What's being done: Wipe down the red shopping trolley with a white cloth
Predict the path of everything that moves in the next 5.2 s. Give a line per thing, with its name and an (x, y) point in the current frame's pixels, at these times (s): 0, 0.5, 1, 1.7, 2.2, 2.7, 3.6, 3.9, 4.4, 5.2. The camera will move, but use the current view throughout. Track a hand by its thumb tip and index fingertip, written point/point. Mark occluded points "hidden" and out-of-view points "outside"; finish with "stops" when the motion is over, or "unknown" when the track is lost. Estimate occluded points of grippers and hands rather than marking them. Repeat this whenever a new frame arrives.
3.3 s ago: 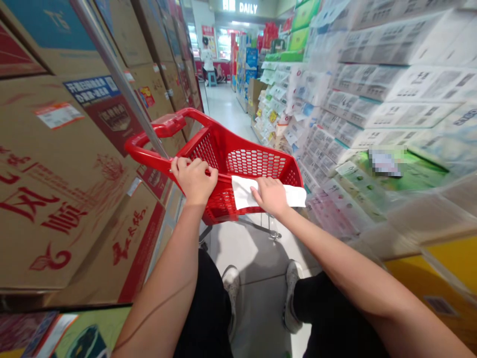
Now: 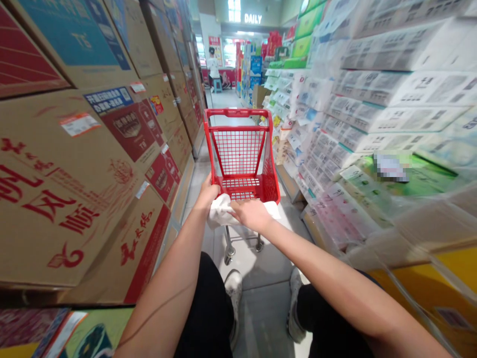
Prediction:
white cloth: (231, 212) (234, 214) (233, 212) (230, 214) (238, 213) (244, 209) (239, 206) (243, 200) (247, 196) (247, 203)
left hand: (222, 189)/(222, 172) (217, 190)/(218, 171) (210, 189)/(211, 168) (210, 189)/(212, 167) (223, 187)/(222, 168) (229, 181)/(226, 170) (228, 181)/(225, 171) (222, 181)/(220, 170) (222, 180)/(219, 171) (211, 185)/(214, 168)
right hand: (229, 213)/(233, 208) (228, 213)/(235, 209) (239, 212)/(244, 208) (239, 213)/(244, 209) (241, 211)/(248, 206) (243, 206)/(250, 201) (235, 203)/(239, 198) (246, 200)/(251, 197) (252, 197)/(253, 196) (256, 204)/(252, 200)

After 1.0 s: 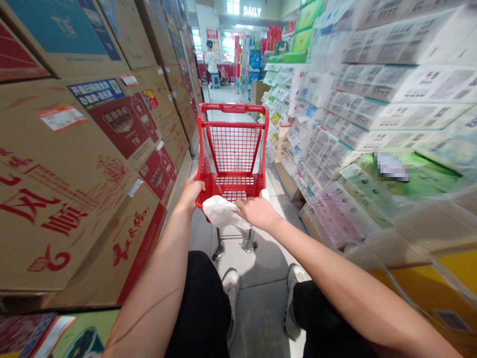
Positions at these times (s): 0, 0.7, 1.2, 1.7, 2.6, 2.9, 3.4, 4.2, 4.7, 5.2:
red shopping trolley: (233, 167) (235, 167) (241, 167) (242, 162) (237, 158) (235, 158) (230, 160) (243, 164) (254, 170) (264, 171)
white cloth: (230, 212) (227, 213) (235, 212) (241, 208) (236, 205) (240, 199) (244, 195) (244, 202) (254, 210) (247, 206)
left hand: (205, 188)/(207, 166) (206, 188)/(208, 165) (219, 185)/(219, 166) (226, 179)/(222, 167) (225, 179)/(221, 169) (219, 180)/(217, 168) (218, 178)/(216, 168) (207, 183)/(211, 166) (204, 184)/(200, 170) (218, 185)/(205, 173)
right hand: (235, 211)/(241, 207) (236, 212)/(241, 209) (237, 210)/(245, 205) (240, 205)/(248, 200) (232, 202)/(236, 197) (243, 199)/(249, 195) (249, 196)/(251, 194) (254, 204)/(250, 199) (263, 206)/(252, 193) (251, 204)/(258, 196)

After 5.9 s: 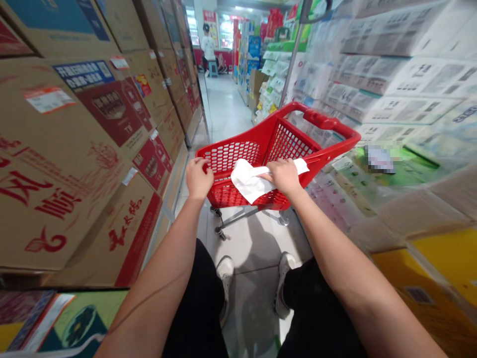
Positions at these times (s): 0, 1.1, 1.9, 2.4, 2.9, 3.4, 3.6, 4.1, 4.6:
red shopping trolley: (267, 162) (260, 161) (233, 158) (234, 157) (246, 160) (240, 161) (239, 158) (230, 161) (230, 161)
white cloth: (257, 179) (231, 180) (228, 182) (239, 174) (212, 189) (221, 184) (203, 190) (214, 184) (232, 182)
left hand: (211, 171)/(211, 163) (221, 181)/(212, 183) (197, 183)/(188, 185) (195, 186)/(188, 184) (196, 187)/(190, 185) (198, 190)/(191, 187) stops
right hand: (260, 173)/(269, 172) (220, 179)/(227, 177) (220, 172)/(236, 169) (232, 165)/(249, 161) (202, 185)/(210, 177) (220, 175)/(230, 173) (200, 183)/(206, 178) (214, 179)/(220, 174) (235, 159)/(241, 165)

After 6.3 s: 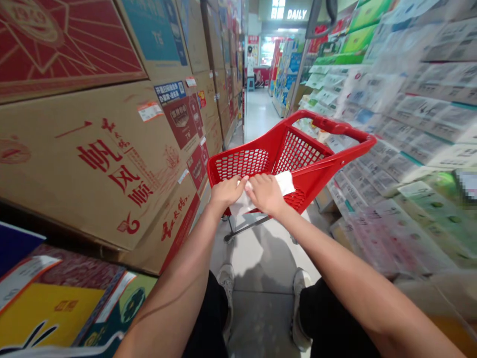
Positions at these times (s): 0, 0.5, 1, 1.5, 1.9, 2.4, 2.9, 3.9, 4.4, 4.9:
red shopping trolley: (277, 169) (275, 171) (274, 170) (274, 170) (274, 168) (276, 168) (274, 167) (276, 172) (266, 174) (266, 173)
white cloth: (253, 194) (282, 184) (286, 183) (285, 182) (279, 181) (260, 188) (258, 186) (269, 188) (309, 166) (286, 176)
left hand: (245, 178)/(240, 183) (241, 179)/(235, 184) (237, 181)/(237, 185) (240, 181)/(240, 186) (240, 181)/(242, 185) (239, 181)/(239, 187) (235, 181)/(234, 186) (240, 175)/(235, 183) (228, 176)/(226, 183) (255, 178)/(248, 182)
right hand: (250, 185)/(254, 183) (280, 168)/(283, 174) (284, 171)/(285, 175) (282, 171)/(284, 177) (280, 171)/(282, 175) (262, 180)/(266, 182) (255, 181)/(259, 183) (267, 175)/(273, 178) (317, 157)/(323, 147) (291, 169)/(292, 169)

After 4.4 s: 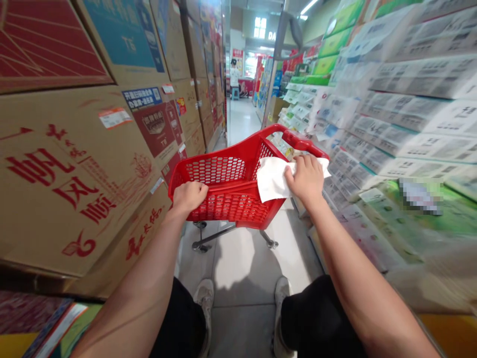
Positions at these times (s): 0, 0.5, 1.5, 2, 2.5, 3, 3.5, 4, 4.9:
red shopping trolley: (242, 184) (242, 184) (231, 187) (248, 180) (262, 178) (256, 184) (262, 177) (259, 177) (262, 180)
white cloth: (282, 177) (260, 186) (272, 206) (259, 214) (265, 214) (293, 195) (315, 182) (287, 182) (288, 180)
left hand: (204, 187)/(202, 193) (231, 188)/(225, 192) (202, 186)/(202, 196) (231, 180)/(235, 185) (238, 172)/(240, 182) (242, 172)/(247, 170) (269, 205)/(262, 196) (239, 183)/(236, 190) (238, 176)/(237, 189)
right hand: (288, 169)/(294, 159) (265, 180)/(266, 180) (303, 181)/(302, 191) (267, 196)/(276, 196) (283, 188)/(287, 190) (314, 154)/(308, 161) (272, 185)/(266, 175) (265, 185)/(264, 169) (292, 161)/(288, 166)

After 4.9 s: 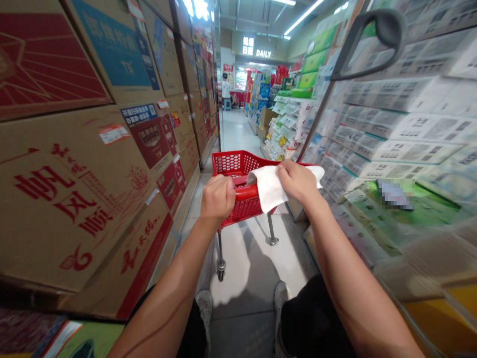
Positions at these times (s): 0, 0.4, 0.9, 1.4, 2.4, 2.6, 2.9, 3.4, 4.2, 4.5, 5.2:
red shopping trolley: (253, 186) (251, 186) (250, 188) (246, 188) (248, 186) (247, 188) (242, 188) (237, 188) stops
white cloth: (277, 185) (268, 189) (270, 191) (274, 191) (280, 181) (269, 185) (261, 186) (265, 186) (277, 186) (271, 189) (291, 180)
left hand: (231, 183)/(231, 195) (228, 185)/(230, 196) (229, 189)/(229, 200) (232, 187)/(234, 191) (239, 182)/(238, 193) (227, 184)/(229, 191) (232, 180)/(225, 188) (221, 178)/(217, 185) (224, 180)/(220, 186) (215, 180)/(211, 188) (199, 176)/(204, 168)
right hand: (279, 168)/(276, 172) (260, 175)/(260, 179) (262, 182)/(258, 177) (257, 183)/(258, 182) (277, 163)/(279, 167) (267, 169)/(271, 171) (260, 174)/(264, 173) (267, 180)/(267, 171) (287, 177)/(280, 169) (286, 181)/(279, 176) (306, 169)/(300, 173)

